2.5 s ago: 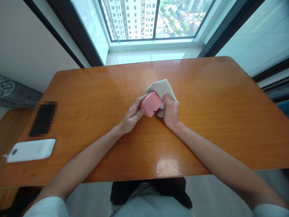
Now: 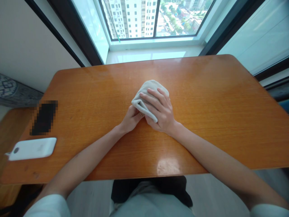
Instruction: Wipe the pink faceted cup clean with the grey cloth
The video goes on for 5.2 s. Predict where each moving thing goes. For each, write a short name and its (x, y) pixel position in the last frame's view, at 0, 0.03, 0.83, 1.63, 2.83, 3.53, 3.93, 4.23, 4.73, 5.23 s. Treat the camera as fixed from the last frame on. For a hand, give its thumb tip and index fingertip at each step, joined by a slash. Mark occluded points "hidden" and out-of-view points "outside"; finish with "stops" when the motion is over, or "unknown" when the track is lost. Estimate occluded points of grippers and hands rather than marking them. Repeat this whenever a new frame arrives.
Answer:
pink faceted cup: hidden hidden hidden hidden (147, 107) (148, 104) (151, 101) (153, 105) (144, 107) (144, 106)
grey cloth: (149, 97) (150, 96) (150, 96) (150, 96) (150, 95) (157, 93) (161, 90) (163, 89) (149, 98) (150, 98)
left hand: (149, 110)/(148, 105) (149, 110)/(148, 105) (149, 110)/(147, 108) (148, 111)/(147, 112) (150, 110)/(149, 105) (150, 109)/(150, 99) (150, 109)/(150, 96) (154, 116)/(154, 94) (152, 112)/(149, 99) (150, 110)/(148, 97)
right hand: (145, 114)/(137, 103) (146, 112)/(139, 101) (146, 113)/(138, 103) (143, 116)/(133, 107) (151, 108)/(144, 99) (158, 99)/(150, 97) (168, 84)/(162, 96) (167, 92)/(159, 98) (152, 109)/(145, 97) (154, 110)/(146, 100)

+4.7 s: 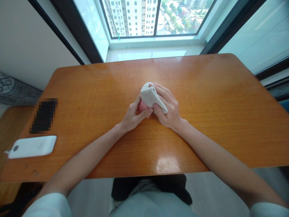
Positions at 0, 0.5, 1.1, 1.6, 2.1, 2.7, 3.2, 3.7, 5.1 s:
grey cloth: (151, 96) (152, 96) (163, 90) (160, 93) (152, 97) (162, 88) (159, 90) (150, 96) (160, 88)
left hand: (153, 110)/(151, 97) (152, 109)/(150, 96) (153, 109)/(150, 92) (153, 109)/(150, 94) (152, 110)/(149, 103) (153, 108)/(149, 92) (152, 109)/(148, 93) (150, 109)/(149, 102) (152, 108)/(148, 91)
right hand: (154, 107)/(146, 95) (156, 108)/(148, 98) (168, 93)/(157, 101) (162, 100)/(154, 97) (153, 113)/(146, 102) (166, 93)/(158, 101) (162, 98)/(154, 98) (150, 113)/(142, 103) (164, 95)/(155, 94)

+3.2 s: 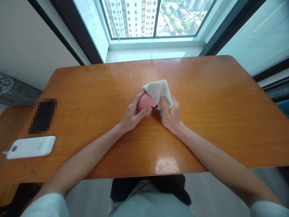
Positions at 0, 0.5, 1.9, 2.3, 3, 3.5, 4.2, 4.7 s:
pink faceted cup: (148, 104) hidden (148, 103) (148, 103) (151, 105) (144, 109) (147, 103) (149, 102)
grey cloth: (158, 91) (150, 97) (160, 89) (160, 89) (160, 93) (149, 97) (159, 89) (168, 88)
left hand: (151, 109)/(148, 94) (149, 109)/(148, 103) (151, 109)/(147, 91) (151, 108)/(147, 91) (156, 114)/(154, 99) (151, 109)/(148, 104) (150, 108)/(149, 93) (150, 109)/(149, 92)
right hand: (161, 99)/(153, 98) (149, 114)/(142, 104) (163, 96)/(155, 94) (163, 93)/(157, 100) (163, 100)/(156, 94) (153, 107)/(145, 93) (163, 90)/(159, 102) (175, 88)/(165, 94)

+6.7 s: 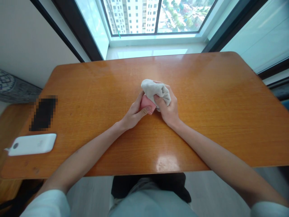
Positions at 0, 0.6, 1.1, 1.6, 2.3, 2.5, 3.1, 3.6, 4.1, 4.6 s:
pink faceted cup: (148, 103) (151, 101) hidden hidden (143, 108) (146, 106) (151, 103) (153, 101) (151, 103) (149, 104)
grey cloth: (155, 91) (162, 87) (150, 97) (148, 101) (150, 98) (152, 96) (159, 89) (163, 88) (149, 99) (156, 94)
left hand: (151, 107)/(151, 90) (153, 112)/(151, 89) (154, 114)/(152, 102) (155, 116)/(155, 105) (155, 112)/(150, 103) (156, 112)/(152, 99) (157, 112)/(153, 98) (157, 114)/(154, 95) (151, 112)/(149, 106) (157, 112)/(153, 92)
right hand: (154, 96)/(153, 86) (165, 90)/(159, 96) (146, 113)/(147, 93) (145, 121)/(136, 105) (150, 102)/(143, 91) (155, 97)/(145, 89) (166, 83)/(160, 96) (170, 84)/(165, 95) (145, 114)/(141, 95) (156, 91)/(151, 89)

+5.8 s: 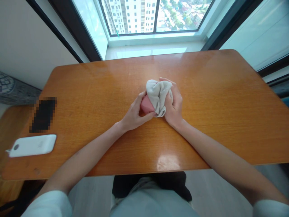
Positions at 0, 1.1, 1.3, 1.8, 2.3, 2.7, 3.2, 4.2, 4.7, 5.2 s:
grey cloth: (158, 95) (158, 93) (167, 89) (152, 97) (154, 95) (160, 91) (166, 88) (150, 95) (165, 89) (160, 92)
left hand: (156, 115)/(151, 91) (155, 111)/(148, 91) (156, 112)/(149, 92) (154, 110)/(148, 97) (154, 110)/(148, 94) stops
right hand: (166, 91)/(157, 88) (155, 100)/(152, 88) (163, 94)/(156, 89) (151, 106)/(147, 93) (154, 100)/(150, 90) (157, 97)/(153, 89) (162, 93)/(156, 92) (152, 106)/(146, 92) (160, 96)/(155, 88) (157, 99)/(153, 90)

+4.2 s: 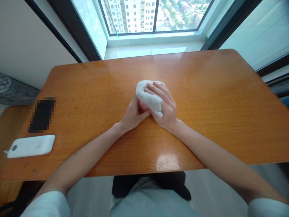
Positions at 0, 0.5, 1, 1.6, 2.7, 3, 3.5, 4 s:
pink faceted cup: (144, 105) (149, 101) (147, 102) (149, 99) (147, 103) (148, 103) (150, 100) (147, 103)
grey cloth: (149, 95) (164, 89) (159, 92) (166, 87) (161, 90) (162, 91) (166, 87) (162, 92)
right hand: (151, 106)/(146, 92) (159, 96)/(154, 88) (157, 99)/(152, 90) (163, 88)/(159, 97) (157, 95)/(155, 98) (158, 94)/(157, 97) (163, 90)/(158, 95) (157, 96)/(156, 97)

